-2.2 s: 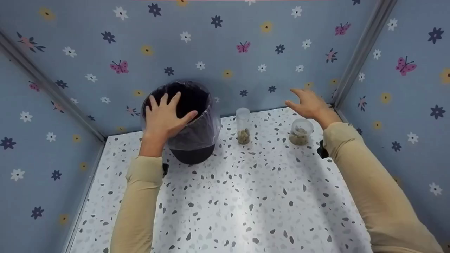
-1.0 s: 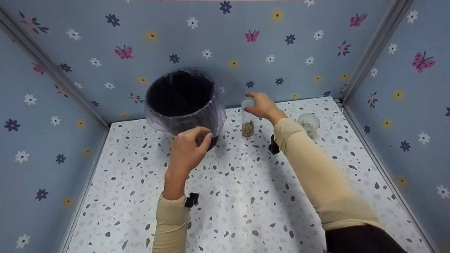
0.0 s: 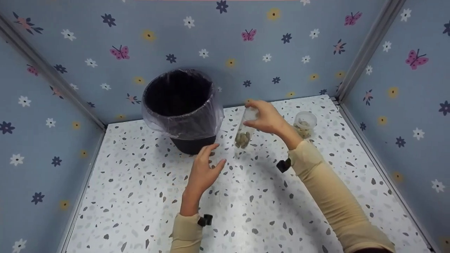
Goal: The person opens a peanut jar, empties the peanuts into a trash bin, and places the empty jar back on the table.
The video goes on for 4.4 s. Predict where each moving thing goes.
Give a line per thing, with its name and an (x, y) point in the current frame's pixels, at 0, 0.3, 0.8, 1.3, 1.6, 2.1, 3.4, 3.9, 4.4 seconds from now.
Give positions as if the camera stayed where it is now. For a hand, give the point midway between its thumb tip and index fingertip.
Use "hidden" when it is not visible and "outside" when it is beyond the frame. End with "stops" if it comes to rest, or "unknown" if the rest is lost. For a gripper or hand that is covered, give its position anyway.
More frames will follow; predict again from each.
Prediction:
tall clear plastic jar: (245, 129) (243, 136) (242, 139) (243, 138) (243, 144) (242, 146) (241, 130) stops
small translucent lid: (251, 111) (253, 118) (255, 121) (256, 120) (254, 125) (257, 130) (258, 118) (260, 113) (255, 116)
left hand: (218, 148) (229, 147) (232, 142) (232, 145) (234, 147) (229, 148) (227, 133) (223, 129) (222, 132)
right hand: (239, 112) (240, 116) (241, 117) (254, 104) (250, 124) (252, 126) (260, 105) (253, 104) (249, 112)

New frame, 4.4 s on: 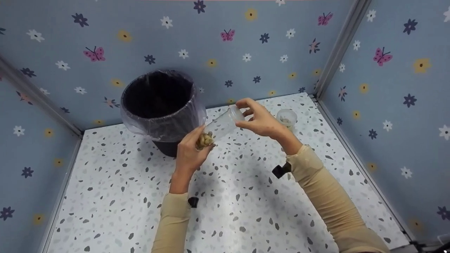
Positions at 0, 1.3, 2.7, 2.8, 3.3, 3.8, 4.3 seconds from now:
tall clear plastic jar: (220, 127) (219, 133) (212, 139) (212, 140) (211, 144) (209, 145) (193, 156)
small translucent lid: (237, 115) (237, 121) (264, 131) stops
left hand: (205, 132) (204, 137) (197, 145) (196, 146) (197, 149) (195, 151) (180, 162)
right hand: (230, 110) (227, 119) (257, 127) (256, 129) (256, 132) (260, 130) (270, 148)

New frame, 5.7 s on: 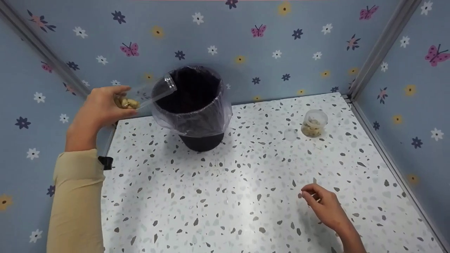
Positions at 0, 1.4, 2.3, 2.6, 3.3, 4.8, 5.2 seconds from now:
tall clear plastic jar: (146, 93) (142, 86) (145, 93) (147, 96) (189, 147) (267, 157) (270, 150)
left hand: (130, 98) (125, 85) (129, 91) (130, 96) (171, 147) (251, 156) (251, 156)
right hand: (295, 189) (296, 197) (298, 197) (298, 194) (311, 186) (285, 160) (283, 150)

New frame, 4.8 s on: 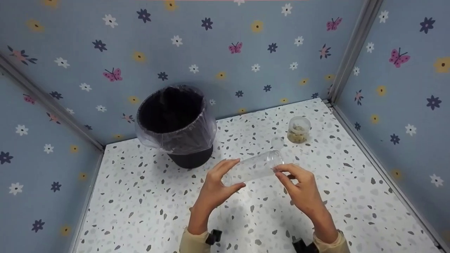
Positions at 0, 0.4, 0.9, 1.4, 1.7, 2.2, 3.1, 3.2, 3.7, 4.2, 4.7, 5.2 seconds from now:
tall clear plastic jar: (253, 168) (256, 162) (256, 135) (266, 123) (270, 123) stops
short wide clear plastic jar: (299, 131) (299, 131) (299, 131) (299, 131) (299, 131) (299, 131) (299, 131) (299, 131) (291, 136) (291, 144) (261, 167) (236, 165)
wide translucent lid: (300, 124) (300, 124) (300, 124) (300, 124) (300, 124) (300, 124) (300, 124) (300, 124) (294, 126) (294, 132) (263, 151) (240, 148)
left hand: (238, 169) (238, 168) (228, 172) (228, 185) (232, 187) (233, 190) (238, 195) (237, 196) (235, 197) (237, 199) (235, 186) (231, 159)
right hand: (270, 169) (268, 160) (259, 124) (266, 107) (269, 107) (268, 108) (288, 114) (286, 116) (287, 120) (286, 127) (252, 144) (232, 141)

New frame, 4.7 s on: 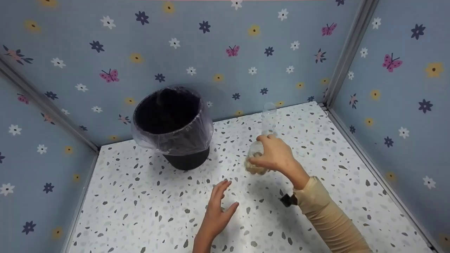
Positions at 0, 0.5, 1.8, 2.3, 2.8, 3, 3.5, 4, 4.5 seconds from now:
short wide clear plastic jar: (257, 160) (233, 159) (225, 156) (228, 158) (227, 161) (227, 161) (225, 158) (228, 161) (229, 162)
wide translucent lid: (259, 150) (237, 147) (233, 140) (234, 142) (237, 144) (238, 145) (236, 147) (237, 147) (240, 150)
left hand: (231, 187) (228, 160) (225, 150) (227, 151) (231, 153) (230, 154) stops
right hand: (248, 145) (228, 142) (227, 133) (227, 137) (228, 139) (229, 141) (244, 126) (230, 140) (234, 135)

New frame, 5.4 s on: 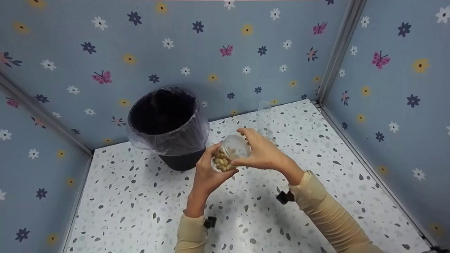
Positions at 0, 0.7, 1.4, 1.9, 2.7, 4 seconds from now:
short wide clear plastic jar: (229, 155) (228, 156) (231, 156) (227, 160) (213, 168) (195, 174)
wide translucent lid: (236, 148) (235, 146) (242, 148) (281, 137) (293, 134) (296, 137)
left hand: (224, 153) (224, 155) (224, 155) (222, 159) (207, 167) (190, 174)
right hand: (229, 140) (225, 143) (236, 145) (274, 135) (286, 132) (295, 145)

